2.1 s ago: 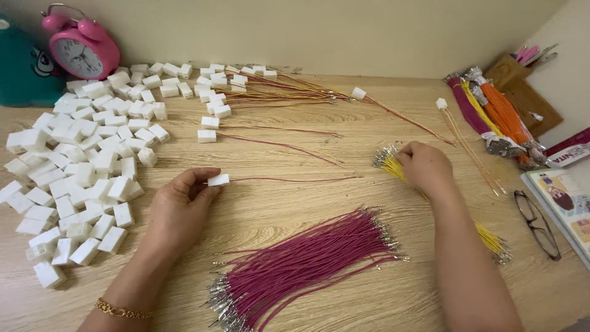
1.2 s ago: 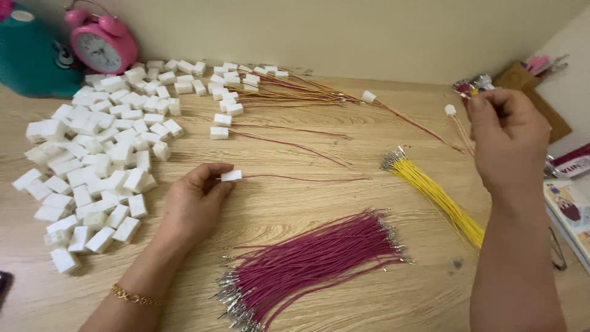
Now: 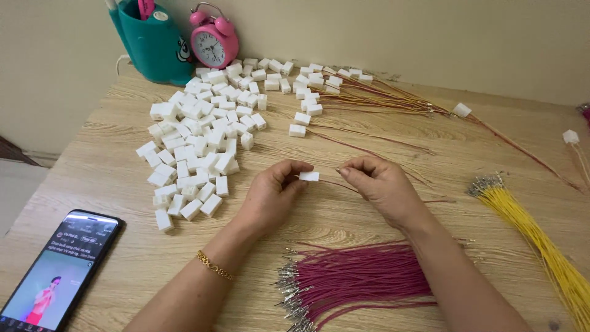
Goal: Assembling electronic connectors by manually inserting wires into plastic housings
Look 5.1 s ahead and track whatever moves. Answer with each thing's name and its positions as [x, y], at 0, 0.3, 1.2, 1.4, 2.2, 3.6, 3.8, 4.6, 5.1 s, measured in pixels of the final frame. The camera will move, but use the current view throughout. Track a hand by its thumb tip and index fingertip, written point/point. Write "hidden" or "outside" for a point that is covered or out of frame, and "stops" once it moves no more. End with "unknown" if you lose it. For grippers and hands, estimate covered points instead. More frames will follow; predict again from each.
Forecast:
single yellow wire: [406, 173] [404, 174] [401, 184] [403, 187] [404, 189] [393, 196] [394, 198] stops
left hand: [305, 184]/[311, 168] [305, 185]/[310, 168] [307, 184]/[311, 167] [306, 184]/[310, 167] [307, 184]/[312, 167] [313, 187]/[317, 171] [313, 189]/[319, 173] stops
right hand: [342, 170]/[339, 167] [338, 174]/[337, 167] [343, 173]/[333, 161] [345, 175]/[333, 166] [341, 173]/[338, 170] [339, 185]/[338, 158] stops

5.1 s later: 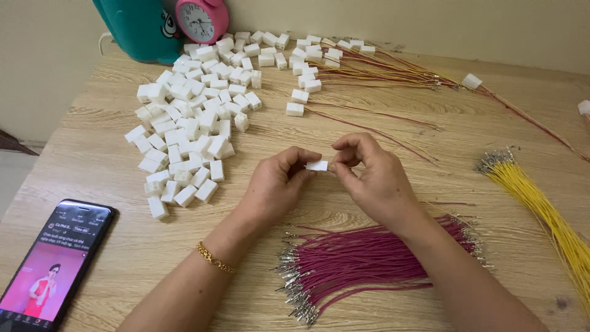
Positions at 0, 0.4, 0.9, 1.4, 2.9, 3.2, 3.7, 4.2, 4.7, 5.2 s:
white connector housing with magenta wire attached: [317, 166] [316, 168] [306, 154] [303, 130] [308, 112] stops
single yellow wire: [396, 182] [395, 183] [382, 170] [370, 137] [378, 117] stops
white connector housing: hidden hidden hidden hidden [332, 167] [336, 159] [326, 163] [316, 164] stops
single magenta wire: hidden hidden hidden hidden hidden hidden hidden hidden [372, 232] [402, 172]
left hand: [313, 173]/[319, 158] [311, 174]/[318, 160] [303, 162]/[309, 148] [283, 142]/[285, 118] [336, 182]/[330, 136] [330, 175]/[322, 143] [327, 174]/[323, 154] [318, 175]/[313, 157] stops
right hand: [340, 168]/[336, 145] [336, 170]/[337, 152] [344, 172]/[343, 156] [383, 146]/[385, 144] [342, 161]/[334, 147] [343, 162]/[339, 142] [335, 171]/[333, 152] [377, 177]/[372, 162] [328, 240]/[336, 231] [367, 178]/[359, 171]

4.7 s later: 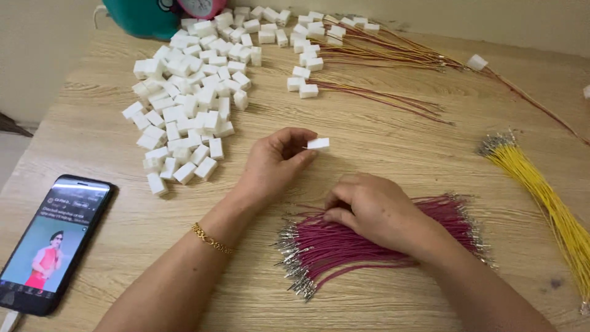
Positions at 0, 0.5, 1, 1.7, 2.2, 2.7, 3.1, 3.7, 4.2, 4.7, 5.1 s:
white connector housing: [318, 144] [319, 145] [314, 142] [310, 132] [319, 138] [314, 141] [321, 145] [321, 148] [322, 150] [322, 150] [320, 145]
single magenta wire: [369, 210] [401, 149] [385, 146] [385, 149] [380, 161] [384, 152] [380, 155] [374, 160] stops
left hand: [315, 155]/[313, 135] [316, 153]/[314, 135] [314, 151]/[312, 133] [311, 143]/[307, 126] [316, 147]/[314, 131] stops
right hand: [325, 217]/[333, 210] [366, 155]/[358, 148] [355, 149]/[354, 145] [348, 145]/[346, 139] [343, 160]/[339, 155] [352, 151]/[350, 145] [349, 152]/[345, 146] [345, 152]/[341, 147] [345, 151]/[340, 147] [344, 152]/[340, 148] [344, 151]/[342, 153]

